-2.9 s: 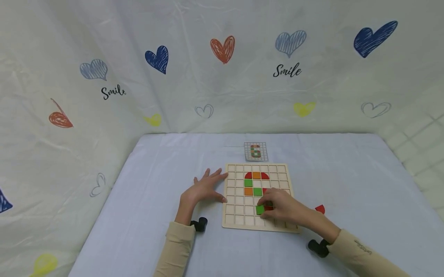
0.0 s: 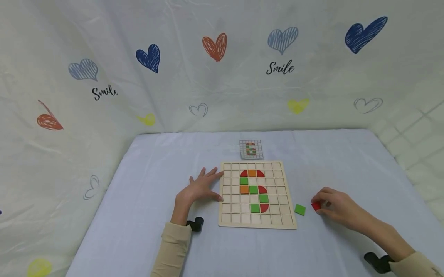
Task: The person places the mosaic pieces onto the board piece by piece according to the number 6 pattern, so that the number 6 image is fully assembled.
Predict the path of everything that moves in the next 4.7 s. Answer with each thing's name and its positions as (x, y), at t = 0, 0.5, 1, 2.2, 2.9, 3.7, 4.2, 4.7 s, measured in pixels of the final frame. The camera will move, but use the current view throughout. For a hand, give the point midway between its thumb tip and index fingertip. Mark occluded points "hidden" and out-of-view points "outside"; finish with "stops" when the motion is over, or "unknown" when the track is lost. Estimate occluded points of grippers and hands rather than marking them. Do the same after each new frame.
red quarter-circle tile: (316, 206) (318, 205) (313, 204) (271, 205) (251, 203) (245, 206) stops
right hand: (321, 210) (318, 209) (311, 211) (276, 204) (255, 203) (249, 207) (249, 209) (260, 203)

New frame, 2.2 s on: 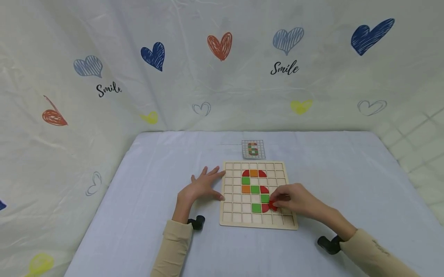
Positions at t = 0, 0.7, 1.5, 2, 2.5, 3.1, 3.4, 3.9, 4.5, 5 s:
red quarter-circle tile: (273, 205) (253, 203) (246, 206) stops
right hand: (278, 204) (257, 203) (251, 207) (251, 208) (262, 203) (281, 202) (296, 203) (304, 210) stops

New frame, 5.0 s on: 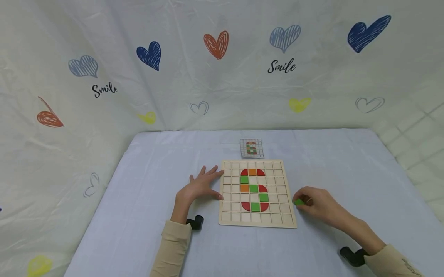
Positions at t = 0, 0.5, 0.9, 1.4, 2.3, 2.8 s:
green square tile: (299, 202) (294, 199) (286, 198) (273, 196) (255, 196) (247, 196)
right hand: (302, 206) (299, 201) (292, 199) (280, 197) (261, 198) (253, 198)

